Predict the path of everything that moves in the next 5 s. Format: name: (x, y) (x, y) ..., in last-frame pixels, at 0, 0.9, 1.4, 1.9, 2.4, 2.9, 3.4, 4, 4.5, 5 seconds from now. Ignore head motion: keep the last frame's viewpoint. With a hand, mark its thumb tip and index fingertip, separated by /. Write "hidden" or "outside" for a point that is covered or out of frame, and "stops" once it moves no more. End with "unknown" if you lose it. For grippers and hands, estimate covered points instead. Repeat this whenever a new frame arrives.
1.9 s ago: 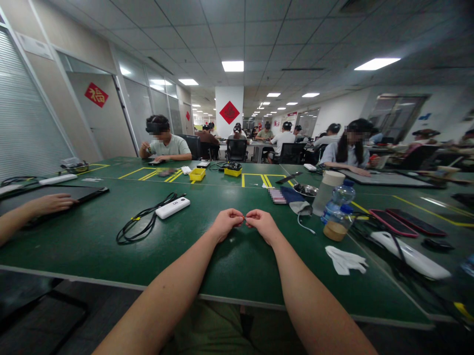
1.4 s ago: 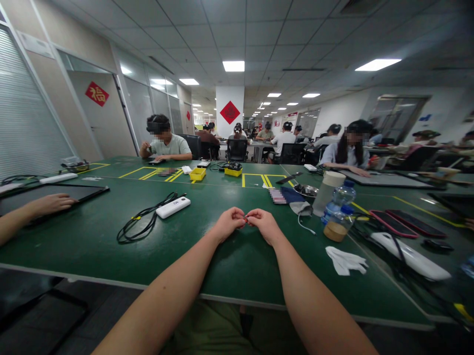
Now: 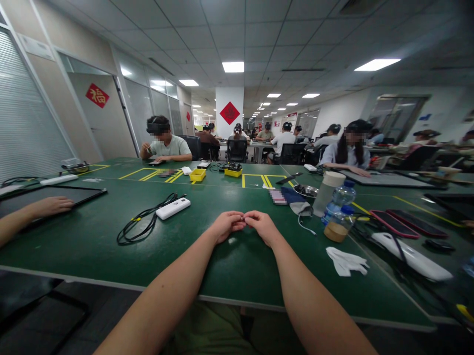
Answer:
left hand: (243, 218)/(245, 217) (222, 207)/(223, 206) (221, 207)/(225, 207) (216, 213)/(217, 216) (198, 217)/(196, 215) (214, 211)/(213, 209) (188, 220)/(194, 217) (181, 227)/(181, 223) (247, 222)/(246, 219) (244, 224)/(248, 222)
right hand: (246, 220)/(244, 219) (246, 219)/(243, 220) (245, 222)/(242, 223) (244, 224)/(242, 225) (244, 227)/(241, 226) (244, 228)/(240, 227) (244, 227)/(240, 227) (244, 226)/(241, 226) (256, 216)/(253, 216) (258, 224)/(256, 223)

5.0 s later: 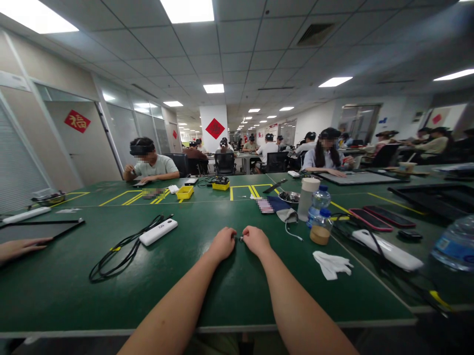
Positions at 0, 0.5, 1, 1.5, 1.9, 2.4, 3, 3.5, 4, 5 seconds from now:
small silver metal part: (241, 239) (234, 234) (235, 239) hidden hidden hidden (235, 233) (234, 234) stops
left hand: (232, 239)/(237, 236) (231, 240)/(237, 230) (231, 241)/(235, 238) (232, 242)/(236, 236) (231, 236)/(233, 233) (232, 235)/(234, 229) (234, 234)/(235, 230) (233, 230)/(236, 232) (224, 220)/(234, 229) (227, 224)/(234, 231)
right hand: (247, 237)/(244, 236) (239, 241)/(234, 234) (237, 244)/(239, 244) (238, 242)/(239, 243) (236, 243)/(236, 239) (240, 234)/(238, 232) (240, 236)/(238, 234) (238, 228)/(237, 231) (244, 222)/(239, 230) (239, 230)/(238, 231)

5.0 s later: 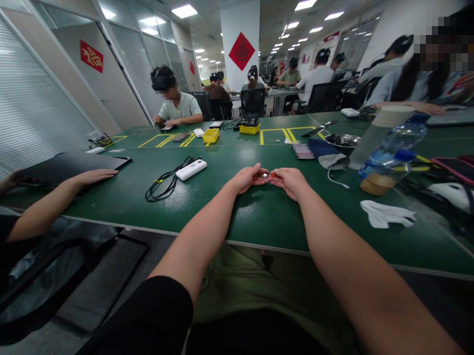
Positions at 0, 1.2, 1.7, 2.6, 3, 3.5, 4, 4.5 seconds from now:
left hand: (261, 165)/(268, 173) (265, 178)/(268, 174) (267, 178)/(267, 173) (266, 179)/(269, 173) (266, 178)/(268, 174) (261, 167)/(266, 172) (266, 178)/(268, 173) (265, 178)/(268, 173)

